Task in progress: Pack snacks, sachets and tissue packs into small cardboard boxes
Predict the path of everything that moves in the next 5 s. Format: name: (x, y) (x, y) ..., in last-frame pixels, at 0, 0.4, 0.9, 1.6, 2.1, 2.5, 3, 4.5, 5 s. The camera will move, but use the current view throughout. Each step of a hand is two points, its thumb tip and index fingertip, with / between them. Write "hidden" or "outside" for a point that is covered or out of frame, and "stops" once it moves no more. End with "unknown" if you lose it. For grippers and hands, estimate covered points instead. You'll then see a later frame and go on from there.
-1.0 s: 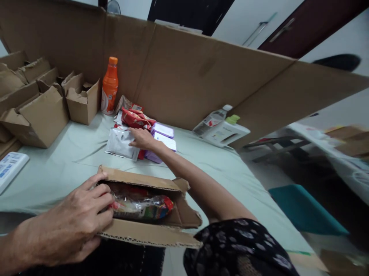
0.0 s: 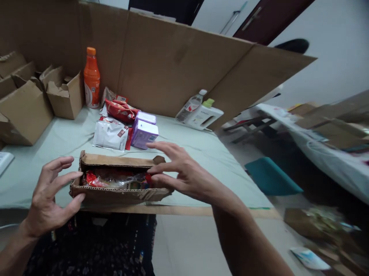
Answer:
small taped cardboard box: (120, 180) (119, 175) (119, 183) (113, 177) (125, 180) (219, 154) (218, 132) (215, 134) (215, 134)
purple tissue pack: (145, 135) (145, 135) (145, 135) (145, 135) (145, 135) (145, 135) (145, 135) (145, 135) (156, 139)
long taped cardboard box: (65, 94) (65, 94) (65, 94) (65, 94) (65, 94) (65, 94) (65, 94) (54, 146) (110, 181)
left hand: (79, 188)/(82, 175) (77, 191)/(83, 172) (76, 200)/(86, 198) (85, 185)/(93, 167) (96, 182)/(107, 165) (125, 177)/(129, 168) (120, 185)/(124, 170) (43, 165)/(8, 130) (73, 198)/(71, 154)
right hand: (151, 176)/(146, 176) (143, 151)/(136, 150) (154, 188)/(145, 174) (150, 186)/(137, 172) (138, 211)/(125, 177) (229, 158)/(237, 149) (234, 122)/(235, 113) (153, 145)/(154, 135) (160, 138)/(162, 132)

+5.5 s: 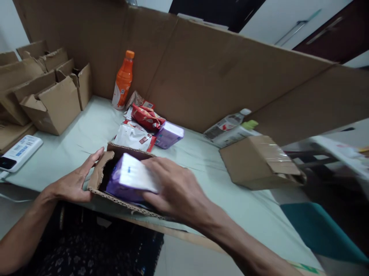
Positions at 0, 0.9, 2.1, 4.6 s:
purple tissue pack: (131, 180) (115, 172) (115, 172) hidden
purple tissue pack: (170, 135) (170, 132) (143, 171) hidden
long taped cardboard box: (124, 184) hidden (124, 171) (294, 196)
right hand: (141, 186)/(138, 170) (173, 132)/(182, 127) (146, 179)/(149, 167) (202, 203)/(198, 197)

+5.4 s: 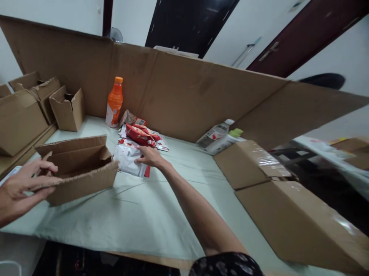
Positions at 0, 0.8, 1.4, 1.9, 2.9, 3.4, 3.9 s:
white foil pouch: (130, 159) (176, 206) (168, 219) (168, 219) (166, 219) (184, 216) (141, 186)
flat red snack sachet: (147, 170) (147, 170) (196, 156) (106, 172) (126, 181) (132, 188) (140, 196)
small cardboard box with torn flaps: (80, 170) (117, 170) (122, 173) (117, 177) (124, 175) (121, 178) (125, 182)
left hand: (46, 182)/(58, 186) (85, 188)/(100, 185) (81, 188)/(102, 189) (81, 191)/(88, 187) (105, 198)/(114, 196) (120, 199)/(127, 188) (114, 207)/(144, 200)
right hand: (136, 160)/(136, 151) (186, 202)/(185, 211) (197, 158)/(194, 160) (125, 177)/(128, 184) (177, 210)/(172, 196) (192, 217)/(201, 219) (162, 184)/(156, 192)

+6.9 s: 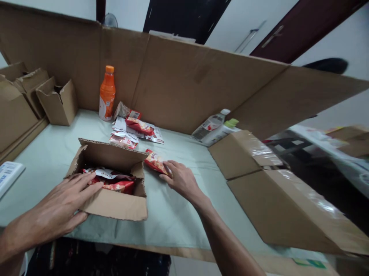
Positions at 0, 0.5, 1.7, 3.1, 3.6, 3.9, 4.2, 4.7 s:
white foil pouch: (107, 174) (107, 174) (107, 174) (100, 206) (97, 208) (99, 197) (96, 194) (97, 191)
flat red snack sachet: (114, 186) (114, 186) (114, 186) (105, 216) (106, 218) (103, 209) (98, 207) (100, 203)
small cardboard box with torn flaps: (110, 180) (106, 188) (104, 190) (102, 199) (103, 204) (100, 196) stops
pink and white sachet: (124, 141) (124, 141) (141, 179) (141, 175) (142, 179) (143, 179) (138, 169) (121, 144)
left hand: (77, 207)/(101, 187) (73, 215)/(99, 197) (67, 218)/(94, 197) (61, 237)/(80, 229) (60, 238)/(77, 227) (53, 226)/(66, 218) (49, 213)/(45, 193) (73, 210)/(53, 170)
right hand: (162, 175)/(160, 166) (143, 151)/(137, 148) (136, 179)/(133, 176) (145, 177)/(146, 166) (144, 179)/(142, 171) (145, 178)/(144, 169) (142, 178)/(142, 170) (150, 154)/(153, 148)

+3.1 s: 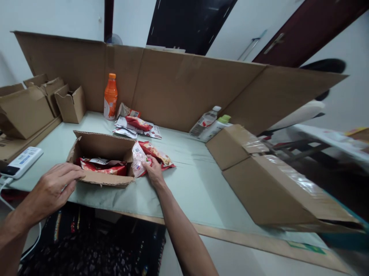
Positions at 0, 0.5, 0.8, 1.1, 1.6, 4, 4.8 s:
white foil pouch: (101, 162) (99, 165) (100, 159) (99, 157) (100, 163) (106, 177) hidden
flat red snack sachet: (104, 169) (104, 171) (103, 166) (99, 165) (101, 172) (104, 189) hidden
small cardboard box with torn flaps: (103, 161) (103, 164) (101, 159) (99, 158) (101, 165) (107, 176) (107, 160)
red peanut snack bag: (157, 156) (157, 156) (157, 156) (157, 156) (150, 151) (140, 148) (141, 145)
pink and white sachet: (138, 159) (138, 161) (140, 162) (135, 153) (122, 132) stops
left hand: (73, 178)/(86, 176) (73, 177)/(84, 175) (68, 174)/(78, 164) (65, 167)/(65, 149) (81, 174)/(68, 145) unknown
right hand: (141, 161)/(144, 155) (140, 161)/(140, 157) (141, 162)/(142, 157) (138, 161)/(140, 157) (145, 141)/(149, 138) (142, 159)/(145, 148) (126, 162)/(128, 139)

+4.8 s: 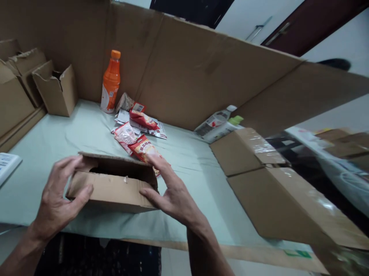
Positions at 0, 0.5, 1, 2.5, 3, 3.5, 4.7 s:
small cardboard box with torn flaps: (114, 185) (105, 179) (211, 217) (226, 150) stops
red peanut snack bag: (147, 151) (147, 151) (147, 151) (147, 151) (147, 151) (145, 151) (119, 195)
small plain cardboard box: (56, 90) (56, 90) hidden (60, 91) (65, 110) (101, 179) (135, 202)
left hand: (88, 182)/(85, 156) (81, 180)/(95, 171) unknown
right hand: (142, 188)/(146, 157) (125, 215)/(116, 176) (234, 240)/(222, 209) (161, 179)/(165, 169) (163, 177)/(166, 165) (145, 163)/(147, 150) (135, 185)/(124, 177)

